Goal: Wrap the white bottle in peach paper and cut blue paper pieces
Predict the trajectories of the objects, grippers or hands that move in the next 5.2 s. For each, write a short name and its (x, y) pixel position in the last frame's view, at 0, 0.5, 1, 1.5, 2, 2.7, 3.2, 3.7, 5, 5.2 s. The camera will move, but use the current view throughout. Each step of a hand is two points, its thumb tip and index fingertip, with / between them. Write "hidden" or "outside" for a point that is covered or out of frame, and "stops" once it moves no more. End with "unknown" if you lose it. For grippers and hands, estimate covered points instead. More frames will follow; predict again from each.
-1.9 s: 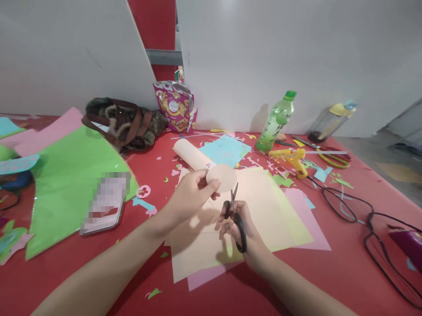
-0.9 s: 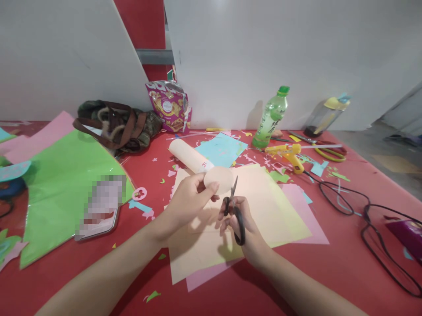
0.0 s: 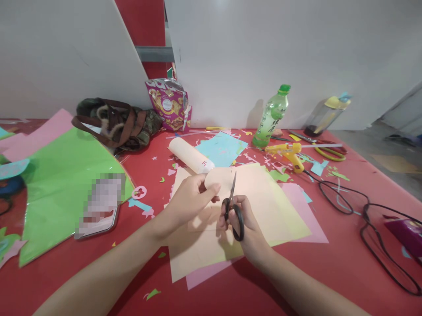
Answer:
peach paper circle: (219, 181) (217, 180) (211, 180) (212, 184) (210, 183) (208, 185) stops
left hand: (220, 185)/(217, 193) (218, 181)/(216, 190) (215, 177)/(209, 189) (216, 183)/(201, 192) (214, 182)/(203, 192) (212, 182)/(194, 188) (211, 184)/(195, 191) (207, 179)/(200, 189) (206, 178)/(202, 187) (207, 177)/(205, 183)
right hand: (230, 207)/(232, 208) (227, 208)/(233, 210) (223, 212)/(233, 211) (228, 212)/(233, 209) (223, 211)/(233, 211) (225, 214)/(232, 212) (223, 215)/(234, 213) stops

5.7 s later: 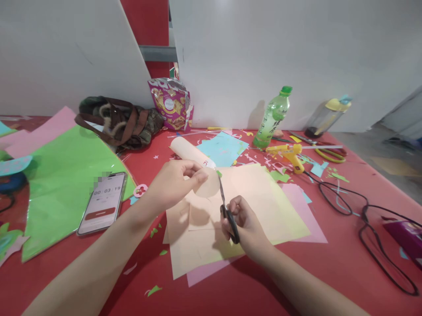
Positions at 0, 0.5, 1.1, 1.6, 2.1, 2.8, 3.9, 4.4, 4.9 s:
black-handled scissors: (225, 207) (224, 207) (224, 208) (224, 208) (230, 204) (236, 199) (228, 204) stops
peach paper circle: (206, 183) (206, 185) (205, 185) (204, 183) (207, 193) (217, 198) (213, 185) stops
left hand: (208, 174)/(205, 178) (209, 176)/(207, 180) (209, 177)/(208, 177) (209, 173)/(205, 176) (213, 185)/(211, 181) (217, 193)/(212, 198) (213, 178)/(212, 180) (215, 182)/(214, 184) (215, 182)/(212, 184)
right hand: (221, 217)/(234, 213) (221, 218)/(233, 213) (220, 217)/(233, 213) (219, 220)/(234, 215) (224, 219)/(234, 207) (224, 210)/(239, 201) (229, 214)/(231, 207) (229, 209)/(230, 207) (228, 208)/(230, 208)

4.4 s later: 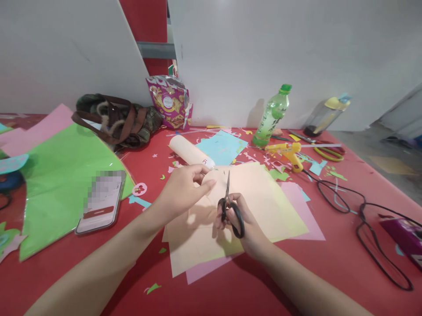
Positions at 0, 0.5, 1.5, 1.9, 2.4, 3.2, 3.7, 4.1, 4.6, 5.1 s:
black-handled scissors: (227, 201) (228, 201) (226, 203) (226, 204) (227, 203) (226, 203) (226, 202) (238, 197) (241, 197) (237, 195)
peach paper circle: (214, 184) (214, 185) (208, 182) (209, 184) (210, 186) (207, 182) (206, 179) (209, 185) (216, 206) (214, 197)
left hand: (214, 180)/(213, 183) (214, 181)/(211, 183) (208, 175)/(208, 174) (210, 176)/(208, 180) (212, 180)/(210, 183) (208, 175)/(206, 171) (203, 171)/(201, 159) (202, 186)/(208, 163) (203, 202)/(222, 182) (210, 188)/(215, 179)
right hand: (229, 208)/(230, 205) (228, 206)/(230, 206) (221, 211)/(233, 209) (225, 210)/(232, 208) (226, 209)/(232, 207) (223, 211)/(236, 208) (221, 210)/(236, 208) (230, 203)/(239, 200) (226, 206)/(243, 198) (227, 201)/(240, 195)

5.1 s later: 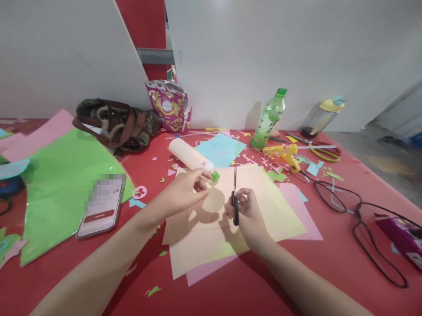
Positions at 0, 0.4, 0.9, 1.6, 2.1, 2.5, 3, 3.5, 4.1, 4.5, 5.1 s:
black-handled scissors: (235, 197) (235, 190) (238, 191) (237, 190) (237, 190) (236, 184) (229, 193) (229, 198) stops
peach paper circle: (212, 199) (200, 185) (201, 185) (206, 187) (208, 181) (207, 176) (208, 171) (212, 175) (215, 178) stops
left hand: (209, 190)/(213, 181) (198, 181)/(202, 183) (198, 181)/(200, 187) (201, 182)/(205, 180) (200, 182)/(203, 175) (200, 173)/(201, 174) (202, 170)/(199, 167) (206, 178)/(202, 172) (212, 181)/(209, 176) (212, 182)/(209, 178) (211, 181)/(207, 175)
right hand: (226, 203)/(238, 196) (238, 199)/(241, 191) (240, 199)/(240, 197) (241, 195)/(237, 196) (246, 198)/(242, 198) (242, 194)/(242, 193) (227, 203)/(234, 203) (236, 209)/(230, 205) (232, 209)/(228, 206) (231, 208)/(230, 207) (227, 207)/(230, 206)

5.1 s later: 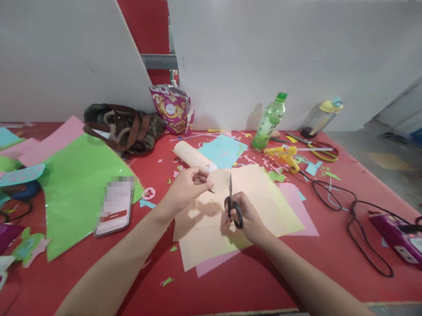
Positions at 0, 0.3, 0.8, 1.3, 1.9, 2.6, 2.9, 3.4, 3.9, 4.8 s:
peach paper circle: (219, 182) (218, 181) (212, 185) (210, 187) (210, 184) (211, 187) stops
left hand: (217, 184)/(212, 178) (215, 182)/(212, 176) (218, 185)/(215, 184) (215, 187)/(213, 186) stops

